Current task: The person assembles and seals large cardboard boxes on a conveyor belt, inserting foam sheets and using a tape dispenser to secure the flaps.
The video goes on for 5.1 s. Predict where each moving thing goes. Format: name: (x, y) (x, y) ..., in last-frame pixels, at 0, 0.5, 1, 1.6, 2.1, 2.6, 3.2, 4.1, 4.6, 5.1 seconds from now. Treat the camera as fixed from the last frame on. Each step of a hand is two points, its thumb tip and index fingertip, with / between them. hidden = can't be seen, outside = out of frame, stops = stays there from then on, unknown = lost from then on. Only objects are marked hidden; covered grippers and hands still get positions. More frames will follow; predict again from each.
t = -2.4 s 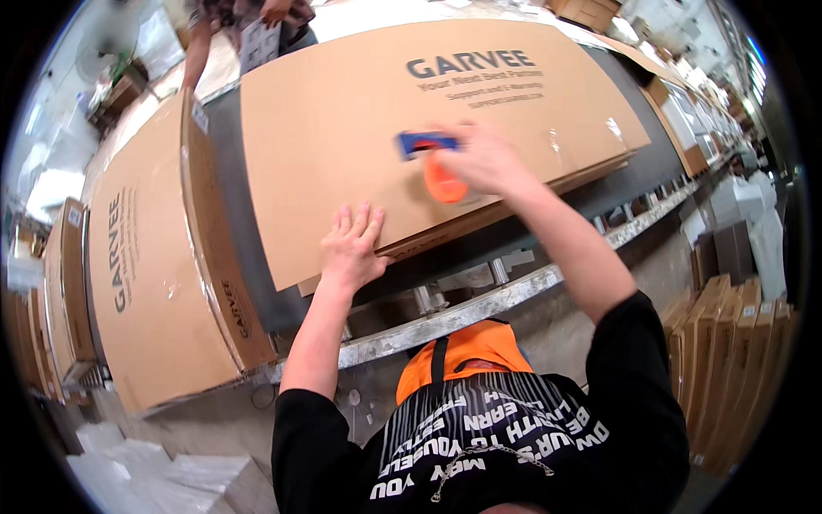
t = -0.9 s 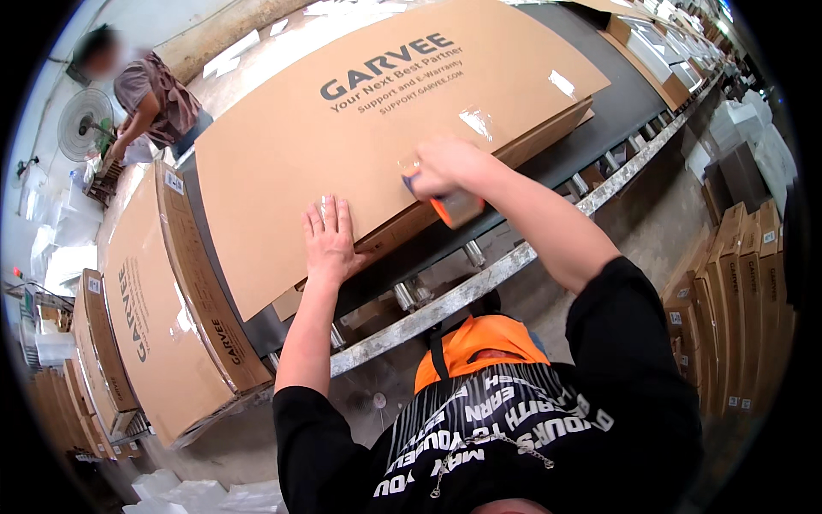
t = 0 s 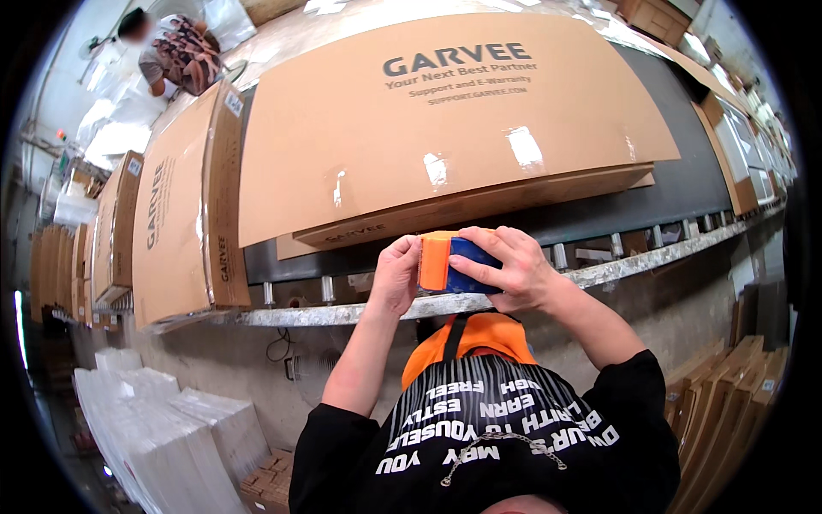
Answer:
large GARVEE cardboard box: (443, 122) (443, 122) (443, 122) (443, 122) (443, 122) (443, 122) (443, 122) (416, 137) (381, 168) (381, 169)
blue and orange tape dispenser: (452, 262) (488, 200) (467, 196) (547, 192) (649, 177) (675, 209) (550, 228) (355, 292) stops
left hand: (416, 238)/(425, 246) (302, 221)/(299, 224) (292, 220)/(238, 237) (299, 223)/(288, 206) (594, 191)/(576, 144) (580, 212)/(577, 161) (297, 271)/(271, 226) (409, 212)/(371, 193) (429, 206)/(384, 201) (412, 213)/(374, 202)
right hand: (488, 279)/(456, 260) (536, 215)/(496, 202) (501, 219)/(465, 198) (571, 208)/(555, 197) (654, 194)/(643, 183) (628, 234)/(625, 228) (608, 251)/(602, 201) (567, 140)/(564, 133) (508, 44)/(516, 29) (518, 36)/(524, 33)

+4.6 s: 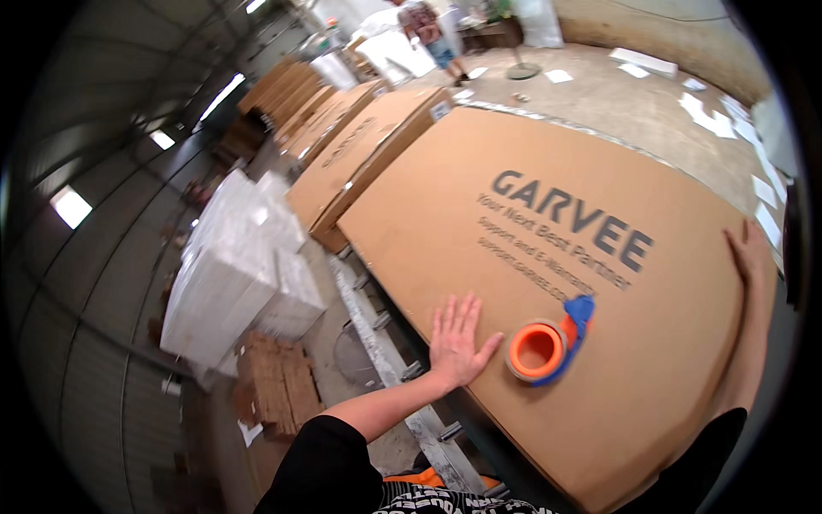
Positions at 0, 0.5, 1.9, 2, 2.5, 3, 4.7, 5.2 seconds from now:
large GARVEE cardboard box: (546, 263) (546, 265) (490, 356) (483, 361) (475, 355) (484, 353) (509, 309) (501, 287)
blue and orange tape dispenser: (550, 344) (550, 344) (550, 344) (550, 344) (550, 344) (550, 344) outside (543, 499)
left hand: (500, 336)/(475, 298) (479, 327)/(465, 292) (374, 421)/(386, 415) (369, 416)/(380, 412) (367, 426)/(364, 400) (377, 437)/(385, 423) (510, 459)/(543, 434) (480, 458)/(515, 437)
right hand: (735, 234)/(754, 220) (750, 231)/(759, 232) outside outside outside outside outside (524, 511)/(549, 501)

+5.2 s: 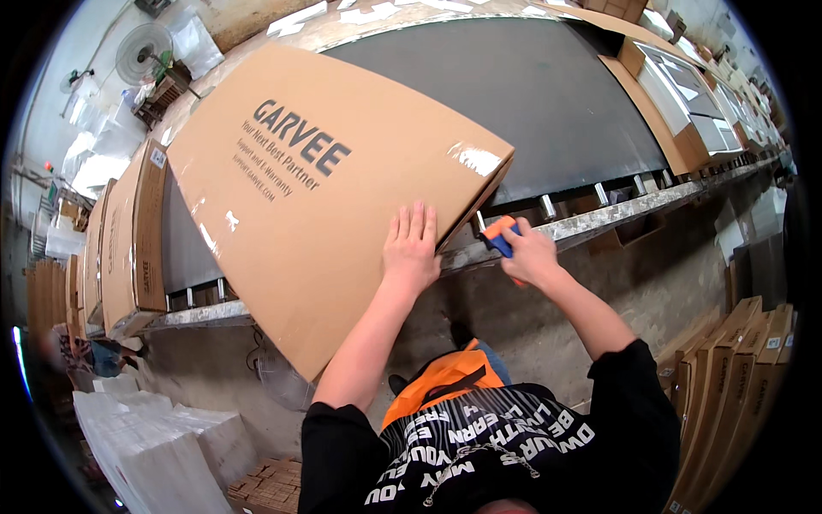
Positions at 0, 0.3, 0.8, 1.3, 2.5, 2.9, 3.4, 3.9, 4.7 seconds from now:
blue and orange tape dispenser: (507, 244) (384, 349) (343, 370) (509, 276) (460, 246) (381, 328) (272, 416) (326, 421) (383, 409)
left hand: (435, 264)/(426, 213) (339, 365)/(308, 334) (351, 356)/(320, 328) (446, 270)/(406, 214) (464, 206)/(452, 203) (418, 256)/(413, 250) (311, 368)/(318, 355) (294, 362)/(328, 345) (305, 369)/(311, 342)
right hand: (513, 260)/(511, 237) (428, 334)/(414, 285) (378, 379)/(379, 362) (513, 279)/(509, 249) (460, 256)/(454, 235) (384, 334)/(395, 299) (273, 412)/(287, 384) (344, 393)/(355, 367) (385, 416)/(386, 393)

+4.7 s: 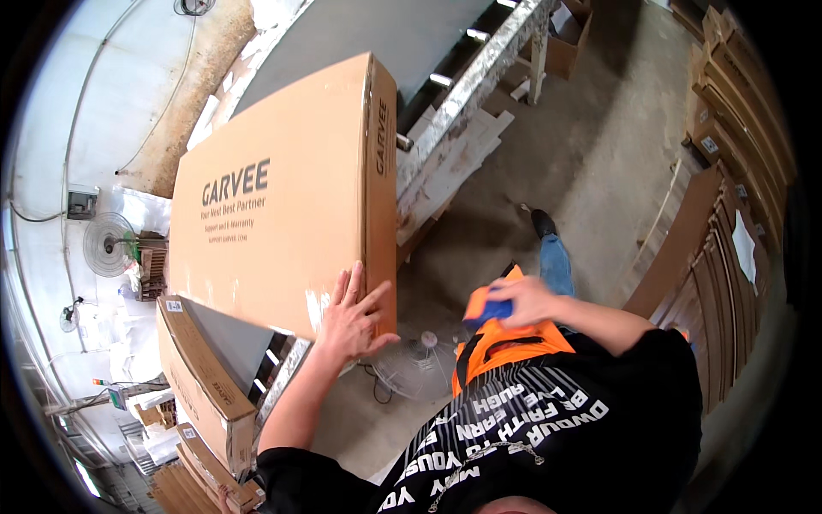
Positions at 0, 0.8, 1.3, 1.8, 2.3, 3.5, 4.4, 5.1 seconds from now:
large GARVEE cardboard box: (276, 206) (276, 206) (276, 206) (276, 206) (276, 206) (253, 211) (264, 204) (261, 225)
blue and orange tape dispenser: (489, 312) (408, 131) (453, 173) (455, 253) (381, 123) (314, 145) (314, 69) (317, 141)
left hand: (392, 337)/(380, 309) (386, 136)/(335, 111) (389, 123)/(340, 113) (314, 132)/(296, 133) (294, 423)/(305, 420) (281, 356)/(290, 356) (373, 278)/(370, 305) (249, 334)/(242, 347)
right hand: (503, 326)/(485, 303) (405, 88)/(392, 83) (439, 121)/(416, 137) (461, 211)/(409, 193) (382, 114)/(363, 98) (303, 137)/(298, 134) (300, 21)/(301, 30) (303, 138)/(290, 149)

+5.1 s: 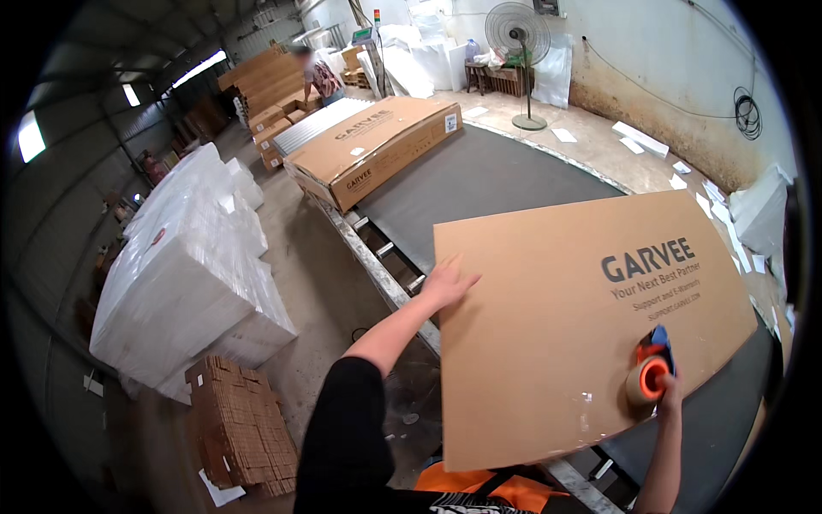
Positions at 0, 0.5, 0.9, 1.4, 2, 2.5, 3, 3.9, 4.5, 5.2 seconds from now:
large GARVEE cardboard box: (591, 308) (599, 313) (587, 318) (612, 341) (634, 385) (624, 375) (613, 364) (602, 348) stops
blue and orange tape dispenser: (651, 370) (620, 381) (620, 381) (620, 381) (620, 381) (620, 381) (633, 408) (580, 504) (510, 491) (455, 468)
left hand: (475, 275)/(457, 254) (496, 214)/(485, 223) (478, 214)/(470, 224) (429, 281)/(423, 288) (493, 484)/(540, 447) (531, 485)/(568, 448) (560, 503)/(614, 483) (565, 493)/(618, 476) (445, 424)/(476, 393) (448, 424)/(472, 394)
right hand: (661, 380)/(656, 356) (589, 431)/(630, 422) (513, 481)/(541, 480) outside (626, 513)/outside outside (663, 436)/(663, 409) outside (491, 511)/(519, 501) (435, 482)/(468, 452)

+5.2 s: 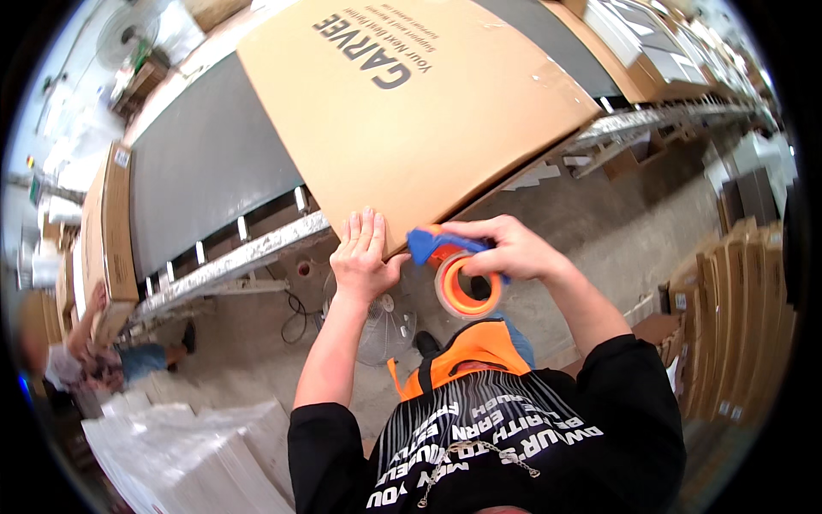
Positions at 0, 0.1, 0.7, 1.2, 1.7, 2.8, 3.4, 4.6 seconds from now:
blue and orange tape dispenser: (456, 267) (480, 255) (459, 216) (447, 256) (464, 282) (412, 217) (435, 276) (476, 258)
left hand: (402, 257)/(378, 217) (401, 257)/(378, 217) (399, 243)/(367, 213) (399, 264)/(394, 259) (385, 244)/(386, 254) (388, 254)/(342, 206) (346, 271)/(351, 208) (553, 160)/(548, 148)
right hand: (468, 271)/(442, 232) (494, 252)/(460, 226) (463, 232)/(435, 198) (450, 283)/(420, 256) (500, 298)/(463, 289) (382, 217)/(387, 194) (439, 285)/(438, 268) (517, 220)/(517, 195)

